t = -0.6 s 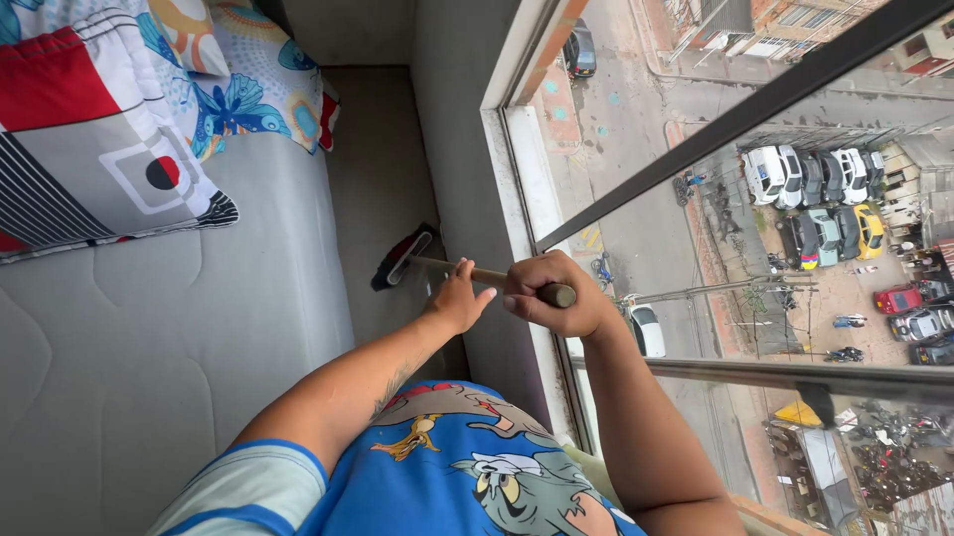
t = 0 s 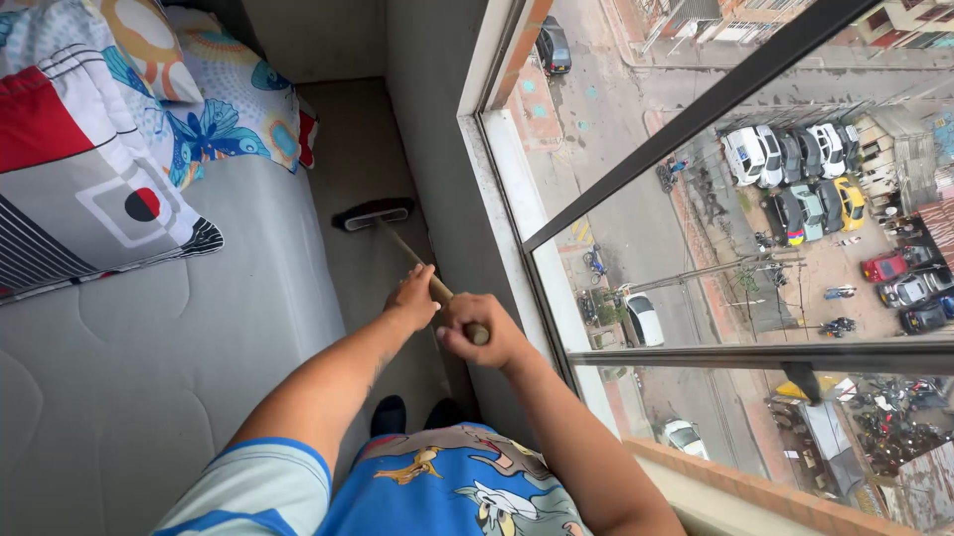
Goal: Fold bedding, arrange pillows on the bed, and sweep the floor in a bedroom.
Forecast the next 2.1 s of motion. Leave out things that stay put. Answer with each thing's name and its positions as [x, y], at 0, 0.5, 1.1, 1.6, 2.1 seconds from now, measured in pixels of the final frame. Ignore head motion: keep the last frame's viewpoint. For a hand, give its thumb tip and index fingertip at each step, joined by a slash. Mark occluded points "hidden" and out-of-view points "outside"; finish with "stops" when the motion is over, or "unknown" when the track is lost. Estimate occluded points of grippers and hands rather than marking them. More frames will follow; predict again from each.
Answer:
broom with wooden handle: [411, 256] [408, 301] [377, 274] [374, 316] [433, 358]
left hand: [438, 302]/[430, 257] [448, 330]/[448, 310] [438, 294]/[433, 283] [422, 342]/[419, 307] [492, 344]/[477, 326]
right hand: [446, 333]/[468, 333] [449, 354]/[485, 363] [452, 344]/[477, 358] [444, 408]/[475, 395] [542, 446]/[572, 431]

